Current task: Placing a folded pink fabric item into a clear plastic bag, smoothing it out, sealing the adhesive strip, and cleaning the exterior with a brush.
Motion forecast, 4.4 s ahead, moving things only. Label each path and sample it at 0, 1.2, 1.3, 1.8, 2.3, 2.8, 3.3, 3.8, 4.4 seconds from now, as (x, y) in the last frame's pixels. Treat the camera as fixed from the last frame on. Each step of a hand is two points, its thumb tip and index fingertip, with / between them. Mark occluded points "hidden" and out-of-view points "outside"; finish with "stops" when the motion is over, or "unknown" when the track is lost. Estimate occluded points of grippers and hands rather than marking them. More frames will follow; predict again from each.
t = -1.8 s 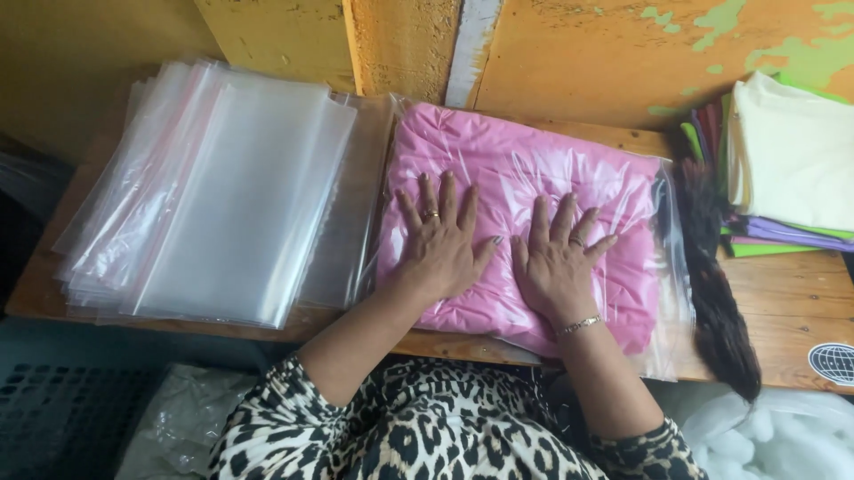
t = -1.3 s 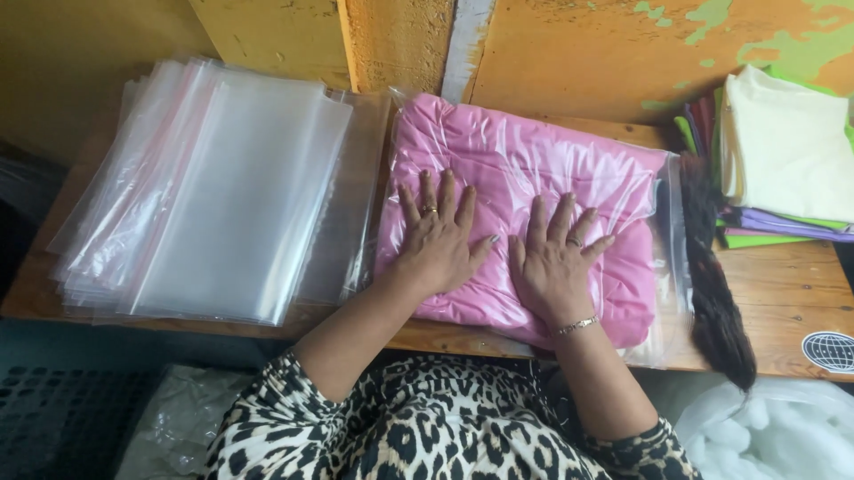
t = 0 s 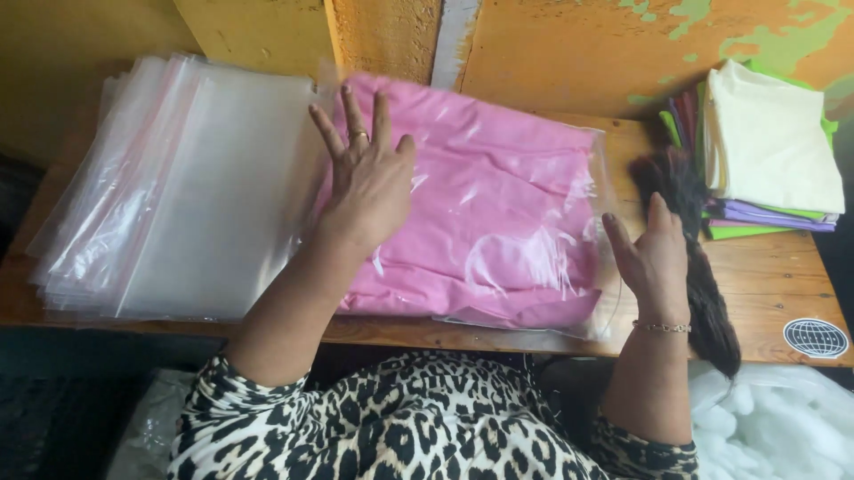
clear plastic bag with folded pink fabric: (460, 211) (430, 215) (432, 213) (427, 214) (427, 211) (424, 209) stops
left hand: (371, 174)/(404, 155) (561, 199)/(561, 150) (563, 197)/(564, 146) (558, 208)/(556, 162) (560, 210)/(560, 151) (556, 210)/(544, 165) (556, 211)/(539, 165) (557, 209)/(540, 165) (551, 215)/(540, 160)
right hand: (608, 217)/(656, 195) (602, 215)/(551, 226) (595, 212)/(543, 221) (577, 168)/(560, 189) (570, 127)/(520, 136) (557, 237)/(547, 249) (557, 317)/(564, 315) (586, 272)/(558, 247) (553, 280)/(536, 273)

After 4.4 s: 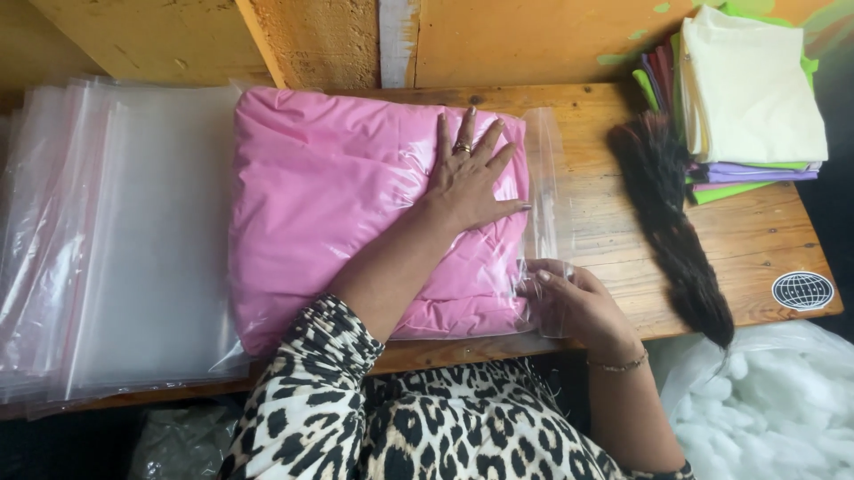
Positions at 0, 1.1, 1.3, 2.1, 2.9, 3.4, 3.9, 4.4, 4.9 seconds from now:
left hand: (529, 204)/(510, 144) (529, 219)/(512, 155) (528, 222)/(510, 159) (535, 218)/(520, 147) (570, 132)/(565, 115) (530, 118)/(532, 113) (531, 121)/(532, 115) (539, 118)/(541, 116) (533, 117)/(532, 116)
right hand: (540, 276)/(521, 267) (561, 121)/(571, 119) (544, 113)/(559, 111) (560, 106)/(556, 114) (540, 107)/(539, 109) (546, 103)/(542, 105) (524, 136)/(532, 138) (520, 133)/(525, 136) (520, 132)/(530, 129)

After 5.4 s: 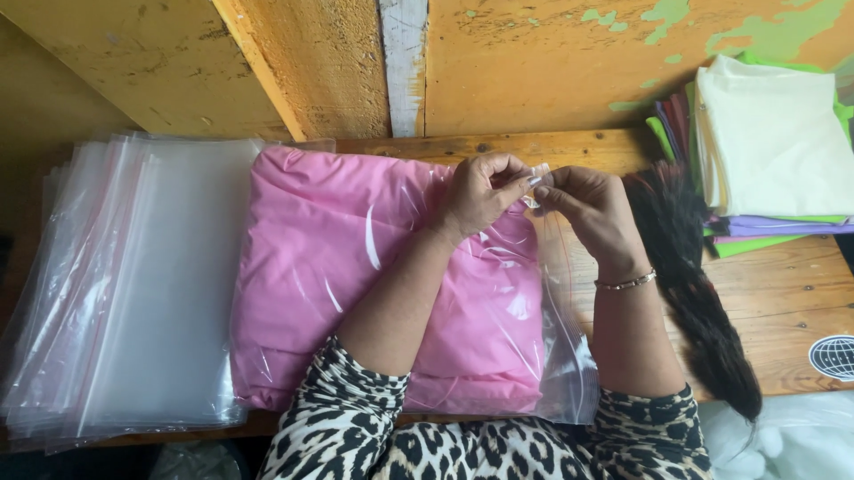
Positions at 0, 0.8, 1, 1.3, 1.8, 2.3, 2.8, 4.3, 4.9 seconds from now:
left hand: (535, 181)/(536, 178) (526, 182)/(524, 189) (534, 183)/(529, 189) (535, 179)/(532, 183) (540, 172)/(537, 187) (528, 193)/(525, 179) (529, 189)/(529, 185) (528, 182)/(530, 149) (519, 182)/(518, 138)
right hand: (526, 190)/(526, 192) (528, 195)/(527, 199) (516, 196)/(519, 194) (527, 194)/(526, 197) (521, 191)/(523, 198) (528, 208)/(529, 211) (519, 199)/(522, 201) (524, 210)/(527, 211) (519, 205)/(521, 217)

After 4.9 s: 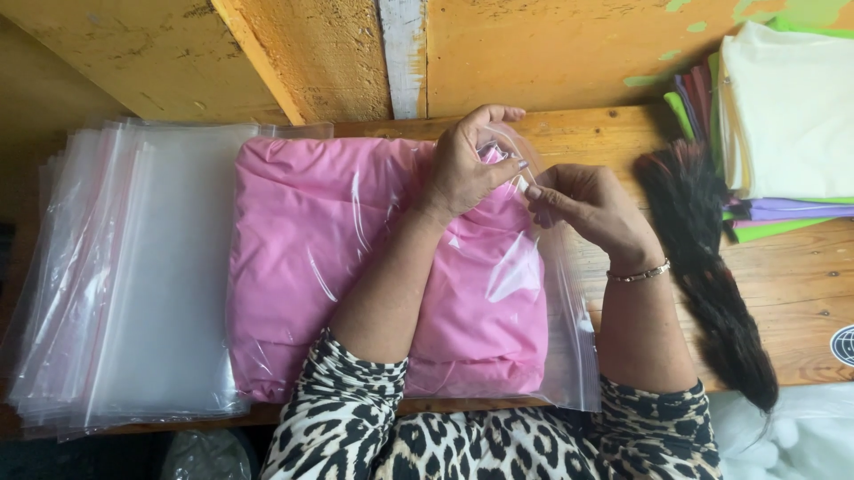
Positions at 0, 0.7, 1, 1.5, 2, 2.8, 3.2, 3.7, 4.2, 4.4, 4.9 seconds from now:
clear plastic bag with folded pink fabric: (394, 268) (384, 266) (383, 265) (380, 260) (382, 251) (377, 260) stops
left hand: (524, 167)/(524, 120) (499, 139)/(502, 111) (501, 143)/(502, 114) (526, 180)/(516, 171) (529, 178)/(532, 153) (551, 223)/(542, 175) (541, 220)/(540, 174) (549, 229)/(539, 177) (547, 251)/(539, 174) (553, 254)/(540, 174) (550, 257)/(542, 174)
right hand: (524, 192)/(526, 204) (523, 212)/(525, 226) (527, 210)/(538, 226) (528, 222)/(532, 229) (543, 261)/(558, 242) (569, 353)/(578, 373) (561, 354)/(567, 361) (572, 356)/(583, 353) (570, 357)/(571, 335) (565, 353)/(568, 336) (562, 353)/(566, 335)

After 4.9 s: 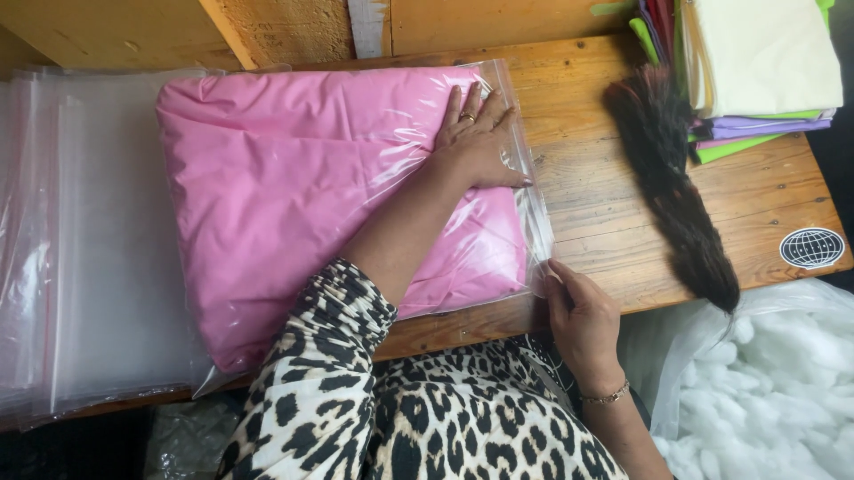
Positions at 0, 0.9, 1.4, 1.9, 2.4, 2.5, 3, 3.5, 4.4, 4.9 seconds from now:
left hand: (530, 189)/(516, 107) (530, 188)/(517, 107) (532, 189)/(516, 108) (534, 189)/(515, 109) (534, 186)/(515, 108) (535, 186)/(516, 108) (535, 185)/(516, 108) (534, 186)/(515, 106) (535, 185)/(517, 108) (518, 139)/(516, 103)
right hand: (548, 279)/(550, 263) (523, 216)/(526, 188) (528, 239)/(530, 211) (548, 295)/(548, 266) (554, 263)/(564, 279) (554, 257)/(558, 274) (552, 269)/(559, 294) (553, 252)/(554, 269) (544, 234)/(545, 258) (534, 211)/(544, 234)

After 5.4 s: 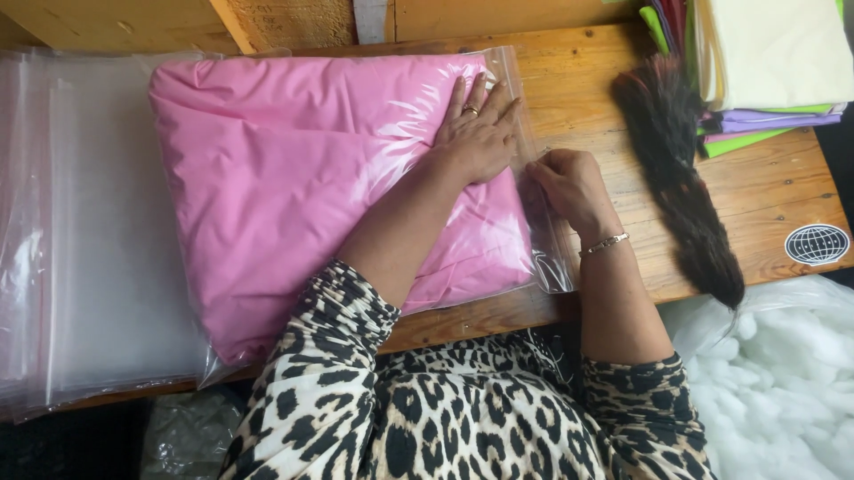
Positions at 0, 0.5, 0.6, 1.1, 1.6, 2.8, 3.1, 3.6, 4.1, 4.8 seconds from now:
left hand: (518, 132)/(521, 97) (519, 131)/(522, 96) (517, 132)/(522, 94) (514, 133)/(521, 89) (515, 135)/(514, 89) (512, 135)/(511, 89) (513, 135)/(510, 89) (514, 136)/(512, 89) (512, 137)/(511, 77) (512, 139)/(511, 72)
right hand: (531, 168)/(533, 184) (525, 137)/(531, 165) (519, 129)/(530, 154) (519, 119)/(529, 153) (524, 125)/(528, 138) (518, 127)/(521, 138) (521, 125)/(523, 139) (525, 130)/(526, 139) (519, 110)/(520, 121) (516, 103)/(520, 114)

